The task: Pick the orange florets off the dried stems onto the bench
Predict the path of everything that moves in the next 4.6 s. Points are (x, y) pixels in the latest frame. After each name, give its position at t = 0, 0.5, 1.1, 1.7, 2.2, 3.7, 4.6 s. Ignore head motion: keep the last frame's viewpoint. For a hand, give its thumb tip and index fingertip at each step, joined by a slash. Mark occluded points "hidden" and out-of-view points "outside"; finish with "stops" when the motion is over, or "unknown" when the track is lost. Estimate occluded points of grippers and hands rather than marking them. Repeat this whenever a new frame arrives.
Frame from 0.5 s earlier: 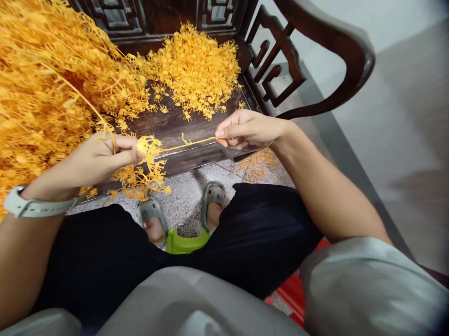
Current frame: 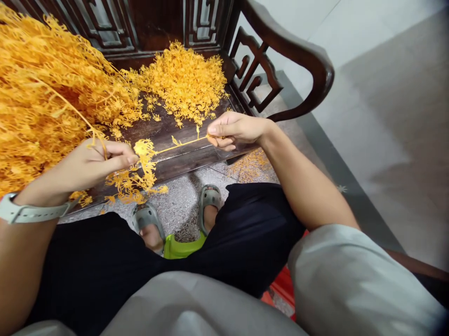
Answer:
dried stem with orange florets: (145, 157) (144, 145) (119, 127) (127, 124) (138, 116) (145, 124) (154, 126)
left hand: (134, 160)/(109, 172) (135, 131)/(125, 142) (106, 117)/(96, 124) (102, 83)/(81, 97) (101, 72)/(82, 83) (136, 107)/(132, 121) (144, 116)/(136, 130)
right hand: (211, 131)/(218, 145) (208, 102)/(212, 124) (221, 79)/(223, 94) (202, 59)/(196, 86) (156, 82)/(174, 96) (149, 92)/(167, 98) (192, 52)/(191, 63)

